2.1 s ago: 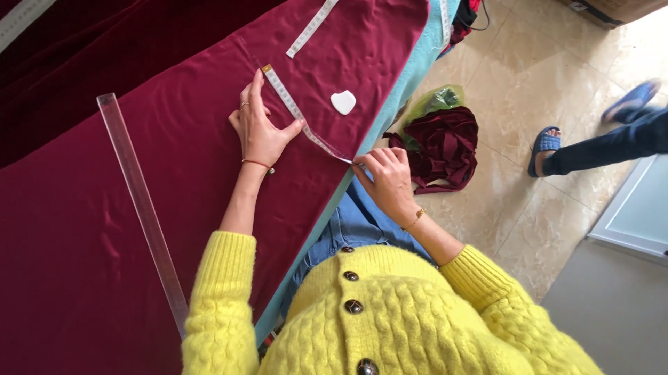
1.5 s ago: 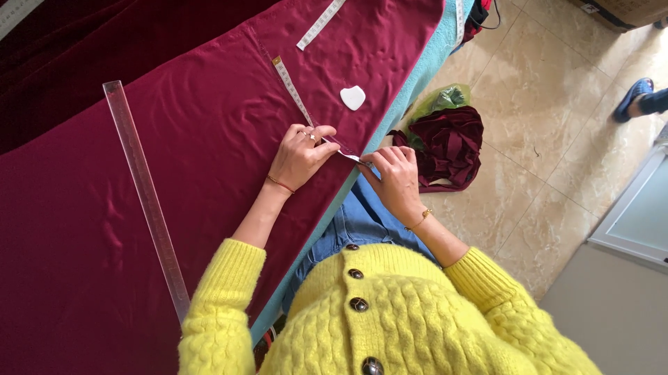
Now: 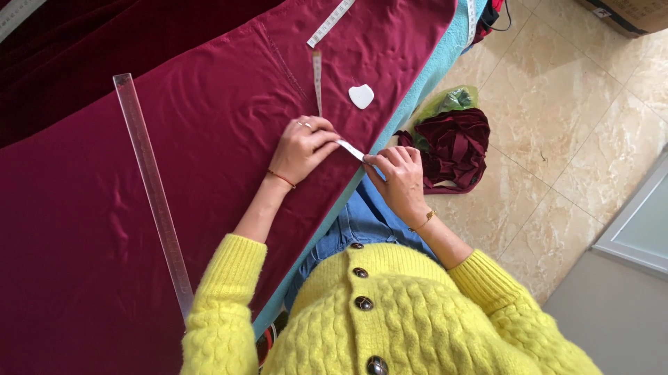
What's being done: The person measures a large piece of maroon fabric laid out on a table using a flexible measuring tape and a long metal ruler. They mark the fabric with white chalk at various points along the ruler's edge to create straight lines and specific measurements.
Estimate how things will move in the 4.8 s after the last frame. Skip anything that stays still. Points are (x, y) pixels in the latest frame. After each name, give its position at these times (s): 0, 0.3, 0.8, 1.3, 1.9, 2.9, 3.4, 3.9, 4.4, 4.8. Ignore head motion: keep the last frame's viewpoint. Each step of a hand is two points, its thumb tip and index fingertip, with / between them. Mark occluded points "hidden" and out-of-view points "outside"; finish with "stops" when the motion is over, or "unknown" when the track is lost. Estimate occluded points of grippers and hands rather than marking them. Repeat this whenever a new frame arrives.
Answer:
white flexible measuring tape: (347, 147) (332, 132) (328, 128) (326, 126) (311, 113) (352, 150) (359, 157) stops
left hand: (338, 143)/(336, 139) (314, 123)/(313, 115) (320, 118)/(298, 120) (321, 115)/(301, 115) (317, 111)/(298, 117) (361, 151)/(359, 159) (366, 163)/(367, 166) stops
right hand: (365, 163)/(366, 160) (365, 162)/(366, 159) (363, 159)/(366, 159) (348, 142)/(351, 137) (309, 105)/(290, 101) (353, 147)/(344, 149) (355, 150)/(348, 144) (358, 149)/(353, 147) stops

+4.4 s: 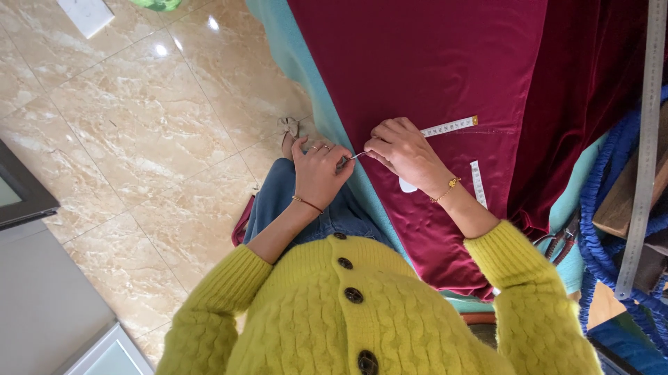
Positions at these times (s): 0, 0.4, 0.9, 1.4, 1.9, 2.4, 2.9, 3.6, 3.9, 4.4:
white flexible measuring tape: (358, 155) (357, 155) (365, 153) (382, 146) (383, 146) (402, 137) (418, 136) (434, 132) (435, 132) (455, 128)
left hand: (349, 157)/(347, 157) (350, 158)/(349, 155) (357, 155)/(356, 152) (359, 151)/(357, 153) (358, 151)/(356, 154) (394, 137)/(391, 137) (395, 135)/(390, 136) (395, 136)/(389, 136) (394, 136)/(390, 136) (441, 139)/(444, 126)
right hand: (365, 153)/(372, 151) (364, 153)/(372, 152) (365, 153)/(373, 152) (402, 142)/(408, 137) (404, 139)/(412, 137) (406, 138)/(413, 137) (437, 136)/(444, 133) (475, 131)/(479, 127) stops

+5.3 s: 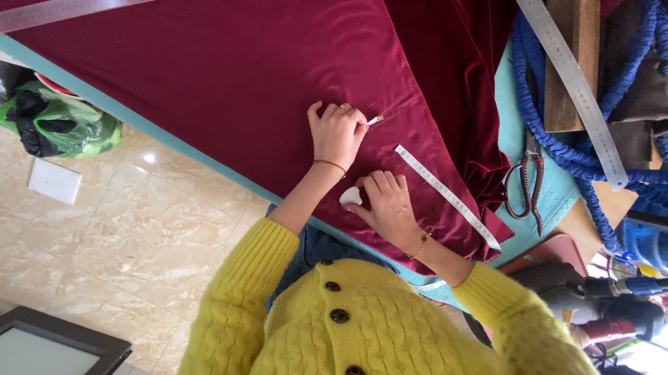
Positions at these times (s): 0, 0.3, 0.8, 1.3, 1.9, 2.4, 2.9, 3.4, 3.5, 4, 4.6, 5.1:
white flexible measuring tape: (373, 121) (372, 120) (370, 121) (372, 121) (370, 123) (343, 145) (362, 129) (365, 128) (365, 128) (361, 130) (337, 150) (337, 150)
white tailor's chalk: (351, 196) (355, 187) (390, 116) (417, 132) hidden hidden hidden hidden hidden hidden (449, 130) (449, 130)
left hand: (363, 123)/(359, 127) (363, 124)/(359, 127) (363, 124)/(359, 126) (363, 125)/(359, 125) (365, 125)/(359, 127) (316, 170)/(308, 173) (353, 137)/(345, 138) (352, 134)/(345, 138) (352, 134)/(345, 138) (353, 133)/(346, 137) (320, 167)/(315, 170) (325, 161)/(320, 159)
right hand: (349, 206)/(360, 186) (356, 187)/(360, 170) (388, 119)/(394, 109) (417, 135)/(417, 120) (375, 122)/(376, 121) (374, 122)/(376, 122) (376, 123)/(377, 123) (380, 121)/(378, 123) (380, 121)/(378, 123) (365, 136)/(365, 125) (355, 135)/(362, 132) (357, 136)/(362, 133)

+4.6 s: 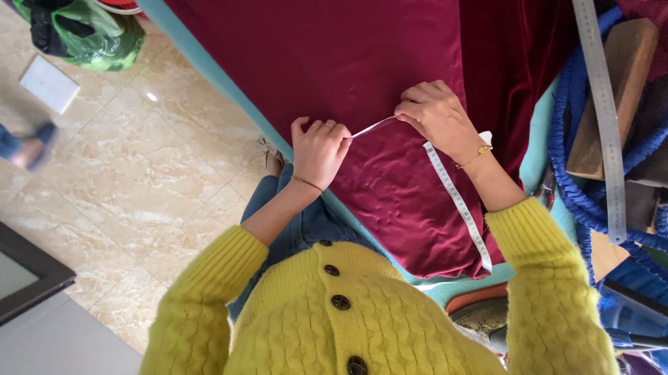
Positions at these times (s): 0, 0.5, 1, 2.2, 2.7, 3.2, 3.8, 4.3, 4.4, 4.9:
white flexible measuring tape: (373, 126) (373, 125) (390, 117) (393, 114) (370, 124) (345, 138) (336, 143) stops
left hand: (349, 138)/(344, 139) (357, 134)/(353, 129) (368, 122)/(362, 126) (364, 118)/(362, 126) (363, 124)/(358, 127) (316, 155)/(311, 157) (296, 167)/(299, 162) stops
right hand: (396, 116)/(403, 115) (397, 117)/(403, 117) (415, 116)/(418, 111) (412, 118)/(411, 101) (372, 124)/(377, 122) stops

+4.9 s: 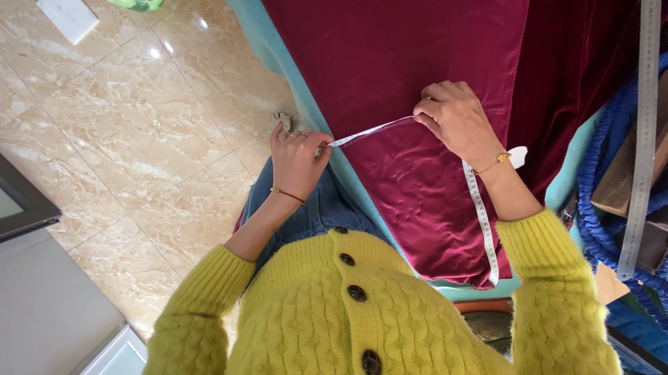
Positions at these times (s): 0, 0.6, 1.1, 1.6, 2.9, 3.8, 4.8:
white flexible measuring tape: (371, 130) (370, 130) (368, 133) (352, 139) hidden (625, 105) (625, 105)
long metal ruler: (646, 135) (646, 135) (646, 135) (646, 135) (646, 135) (650, 43) outside
left hand: (326, 148)/(329, 143) (325, 147)/(330, 142) (325, 149)/(329, 143) (339, 168)/(337, 162) (265, 107)/(269, 110) outside outside
right hand: (418, 118)/(422, 117) (418, 117)/(421, 116) (417, 119)/(421, 118) (373, 164)/(376, 160) unknown

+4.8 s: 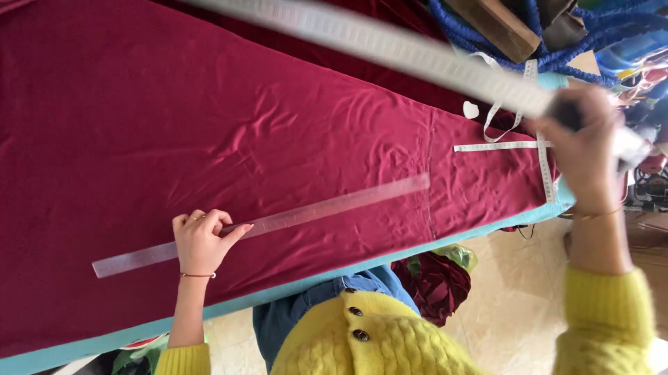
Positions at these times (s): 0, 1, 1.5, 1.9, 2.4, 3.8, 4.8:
white tailor's chalk: (471, 109) (471, 109) (471, 109) (471, 109) (470, 109) (480, 138) (437, 156)
clear plastic ruler: (263, 225) (282, 219) stops
long metal ruler: (386, 44) (313, 106) (308, 98) (317, 95) (318, 96) (322, 97) (330, 92)
left hand: (247, 227)/(226, 226) (278, 125)/(254, 96) (279, 112)/(262, 82) (277, 104)/(259, 76) (293, 117)/(285, 89) (290, 114)/(283, 88) (287, 107)/(273, 81)
right hand: (523, 120)/(554, 97) (418, 155)/(428, 137) (445, 160)/(460, 146) (442, 153)/(450, 139) (466, 113)/(478, 104) (482, 133)/(489, 137) (437, 149)/(441, 151)

